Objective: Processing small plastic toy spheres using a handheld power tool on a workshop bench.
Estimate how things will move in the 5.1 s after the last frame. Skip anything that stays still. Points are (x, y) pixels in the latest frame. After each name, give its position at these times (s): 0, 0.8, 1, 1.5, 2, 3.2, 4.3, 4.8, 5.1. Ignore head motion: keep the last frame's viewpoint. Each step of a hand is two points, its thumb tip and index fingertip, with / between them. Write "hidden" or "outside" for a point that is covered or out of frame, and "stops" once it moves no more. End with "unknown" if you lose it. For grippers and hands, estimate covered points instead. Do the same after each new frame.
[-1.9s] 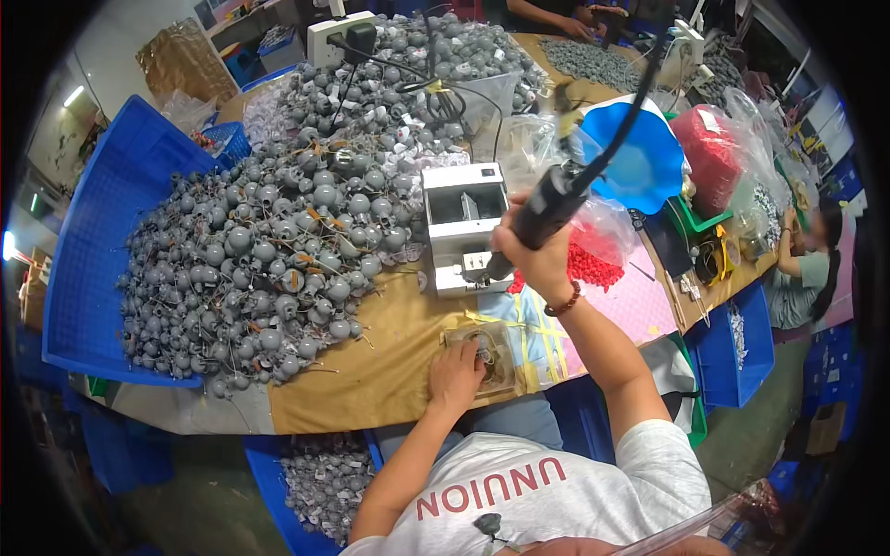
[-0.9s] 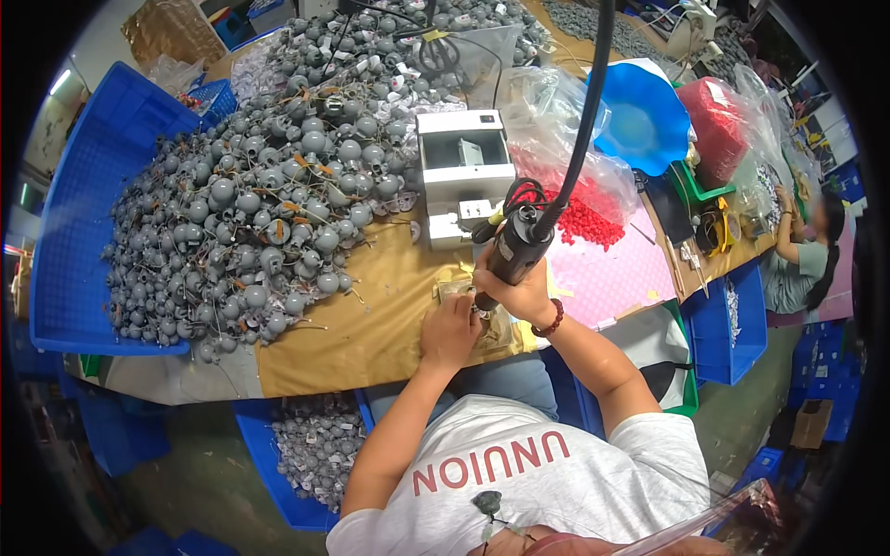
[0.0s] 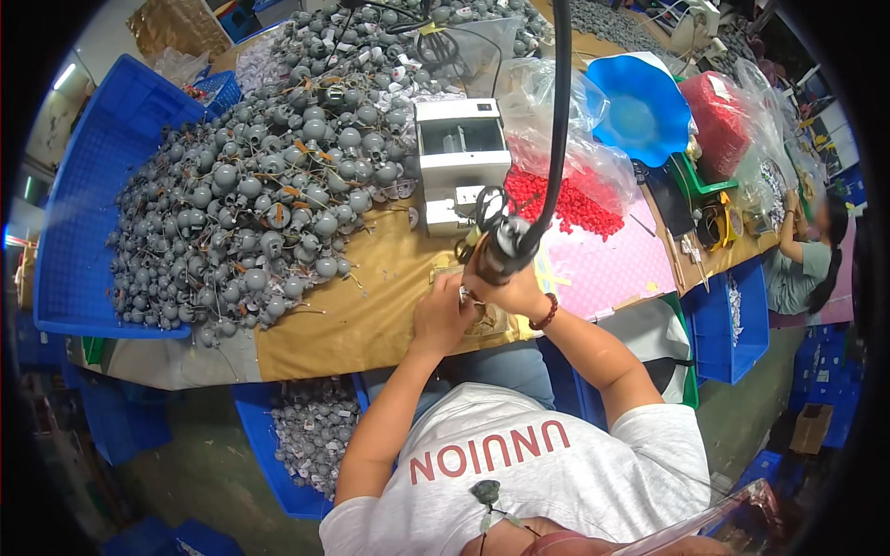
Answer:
black electric screwdriver: (501, 253) (507, 207) stops
grey plastic sphere with cord: hidden hidden hidden hidden hidden hidden (434, 237) (453, 347) (450, 332)
small white and grey half shell: (412, 217) (412, 217) (412, 217) (412, 217) hidden (472, 298) stops
left hand: (468, 305)/(460, 281) (467, 307)/(463, 283) (468, 306)/(464, 281) (367, 426)/(368, 415) (416, 228)/(411, 207) (469, 316)/(474, 302) (338, 209)/(344, 192) (467, 312)/(463, 295) (465, 341)/(457, 314)
right hand: (465, 284)/(470, 261) (472, 270)/(471, 264) (468, 252)/(467, 251) (547, 255)/(543, 252) (569, 235)/(568, 231) (492, 308)/(495, 303) (499, 290)/(494, 273) (475, 314)/(464, 301) (491, 308)/(482, 298)

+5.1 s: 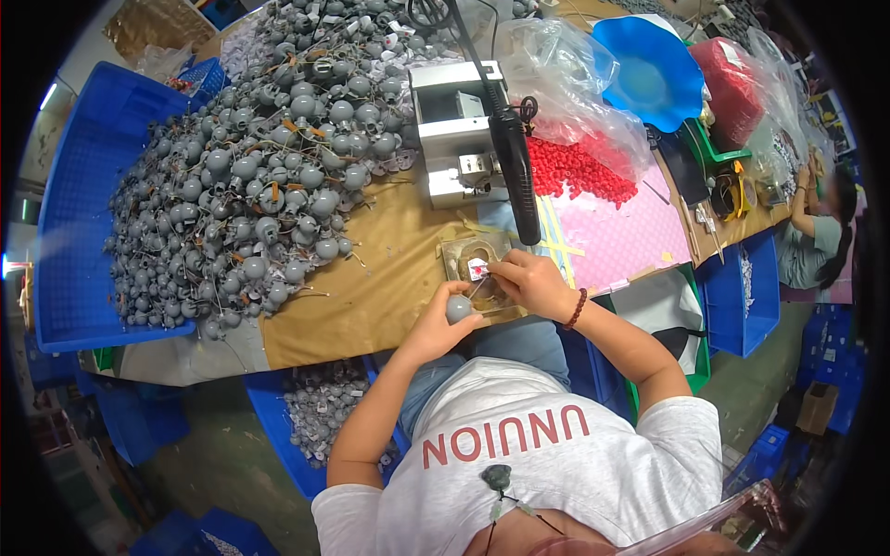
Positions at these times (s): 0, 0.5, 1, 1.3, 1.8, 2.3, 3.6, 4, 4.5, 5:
black electric screwdriver: (516, 178) (516, 178) (516, 178) (516, 178) (516, 178) (516, 178) (542, 119) (482, 116) (517, 203) (527, 249)
grey plastic sphere with cord: (459, 309) (463, 314) (432, 284) (434, 282) (435, 281) (436, 276) (483, 264) (482, 268) hidden hidden
left hand: (476, 318)/(466, 289) (472, 321)/(467, 297) (473, 297)/(479, 270) (473, 295)/(479, 271) (473, 295)/(480, 274) (473, 290)/(474, 279) (478, 278)/(476, 256) stops
right hand: (501, 282)/(492, 272) (495, 284)/(482, 272) (522, 281)/(507, 273) (535, 286)/(530, 268) (507, 256)/(501, 240) (478, 271)/(492, 258) (493, 137)/(510, 98) (456, 123)/(459, 110) (476, 236)/(483, 198) (472, 286)/(477, 252)

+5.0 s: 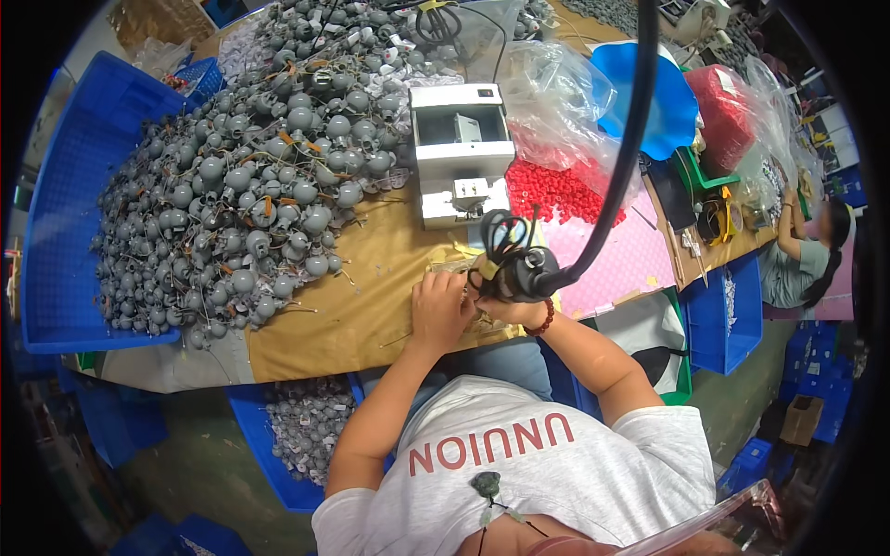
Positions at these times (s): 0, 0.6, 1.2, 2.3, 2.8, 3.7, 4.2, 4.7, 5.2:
black electric screwdriver: (517, 274) (514, 225) (521, 174) stops
grey plastic sphere with cord: hidden hidden hidden hidden hidden hidden (348, 207) (453, 259) (446, 321)
small white and grey half shell: hidden hidden hidden hidden (400, 279) (467, 292) stops
left hand: (465, 302)/(463, 283) (463, 297)/(458, 276) (466, 303)/(463, 286) (381, 211)/(382, 197) (394, 298)/(399, 285) (340, 253)/(330, 229) (303, 190)/(301, 194) (465, 312)/(455, 284) (462, 329)/(447, 303)
right hand: (462, 309)/(467, 275) (483, 245)/(489, 228) (471, 273)/(470, 269) (553, 228)/(554, 223) (545, 222)/(549, 219) (476, 305)/(472, 298) (482, 288)/(482, 270) (472, 283)/(452, 257) (487, 307)/(471, 295)

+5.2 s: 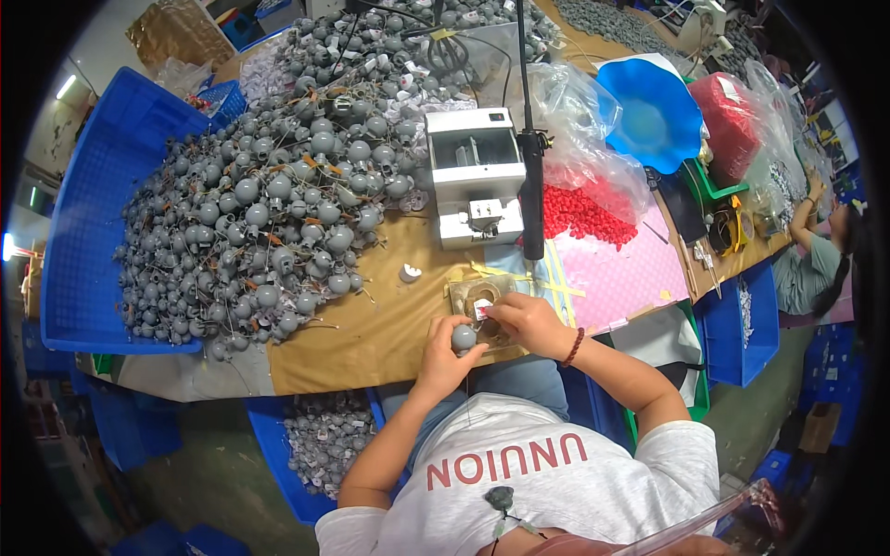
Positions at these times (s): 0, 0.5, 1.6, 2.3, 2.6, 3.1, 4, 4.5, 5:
grey plastic sphere with cord: (463, 336) (471, 331) (463, 321) (464, 295) (458, 304) (458, 312) stops
left hand: (478, 344)/(464, 319) (478, 338)/(469, 316) (473, 328)/(458, 302) (472, 313)/(466, 285) (466, 316)/(456, 292) (466, 320)/(458, 299) (469, 331)/(481, 313) stops
right hand: (503, 323)/(487, 312) (496, 327)/(486, 314) (495, 319)/(485, 311) (495, 321)/(487, 317) (498, 325)/(485, 315) (498, 333)/(486, 319) (532, 319)/(524, 300) (517, 299)/(507, 288) (490, 307)/(505, 299)

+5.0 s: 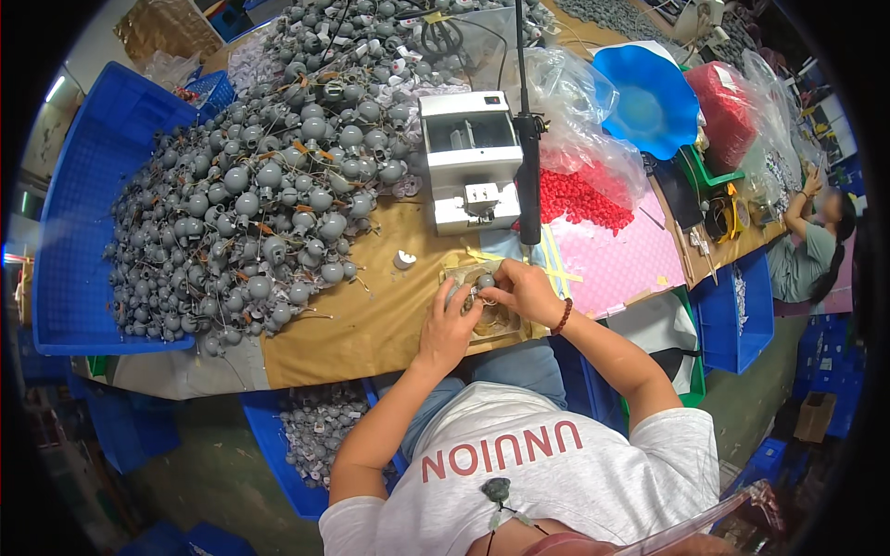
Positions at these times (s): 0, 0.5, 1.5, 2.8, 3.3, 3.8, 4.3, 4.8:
black electric screwdriver: (528, 178) (528, 178) (528, 178) (509, 190) (518, 240) (519, 272) (557, 190) (527, 178)
grey plastic sphere with cord: (459, 297) (460, 295) (482, 281) (483, 290) stops
left hand: (467, 319)/(477, 304) (467, 319)/(478, 306) (480, 306)/(479, 282) (481, 305)/(476, 284) stops
right hand: (486, 295)/(501, 286) (488, 295)/(477, 282) (488, 288)/(473, 255) (469, 217)/(478, 173) (477, 273)/(483, 234) (473, 295)/(482, 280) (538, 196)/(548, 184) (477, 267)/(479, 266)

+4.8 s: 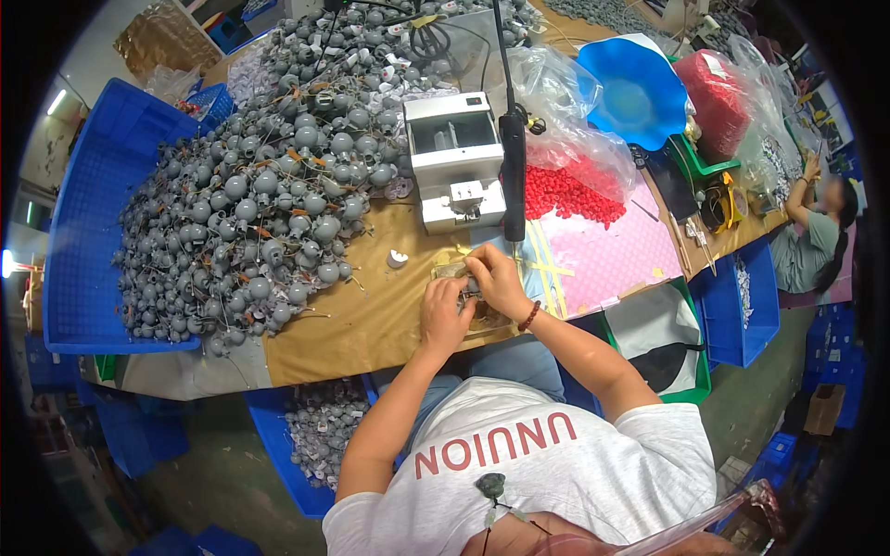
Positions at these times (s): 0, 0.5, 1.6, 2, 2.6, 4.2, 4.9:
grey plastic sphere with cord: hidden hidden hidden hidden hidden (462, 338) (435, 301)
small white and grey half shell: (396, 259) (396, 259) (444, 288) (467, 290) stops
left hand: (471, 301)/(464, 283) (465, 310)/(457, 291) (443, 305)/(441, 293) (472, 303)/(466, 275) (270, 169)/(261, 159) (469, 344)/(463, 320) (468, 316)/(473, 293)
right hand: (467, 263)/(470, 261) (478, 247)/(473, 251) (571, 217)/(571, 212) (483, 292)/(484, 286) (486, 304)/(477, 289) (486, 309)/(474, 296) (527, 293)/(520, 278)

